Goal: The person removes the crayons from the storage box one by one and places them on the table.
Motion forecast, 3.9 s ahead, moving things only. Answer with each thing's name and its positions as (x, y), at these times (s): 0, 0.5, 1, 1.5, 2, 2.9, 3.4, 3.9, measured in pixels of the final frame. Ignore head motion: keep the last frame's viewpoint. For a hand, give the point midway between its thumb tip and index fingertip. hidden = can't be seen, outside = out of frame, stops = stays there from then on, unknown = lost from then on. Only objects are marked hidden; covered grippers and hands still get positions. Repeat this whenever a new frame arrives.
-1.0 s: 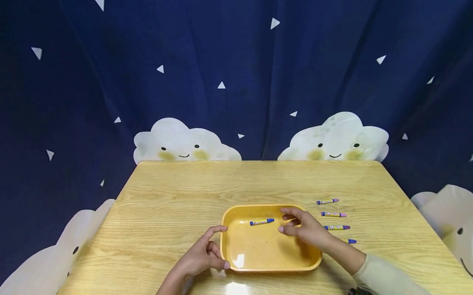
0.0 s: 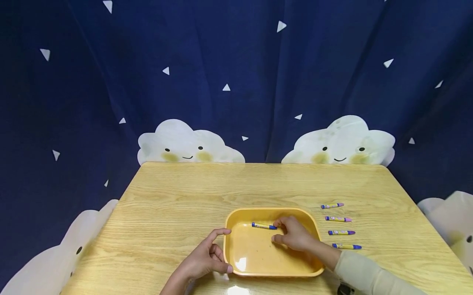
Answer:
blue crayon with yellow wrapper: (265, 226) (264, 227) (263, 229) (264, 225) (272, 233) (327, 237) (345, 251) (355, 259)
right hand: (274, 232) (272, 233) (274, 235) (276, 228) (283, 233) (342, 239) (361, 253) (370, 260)

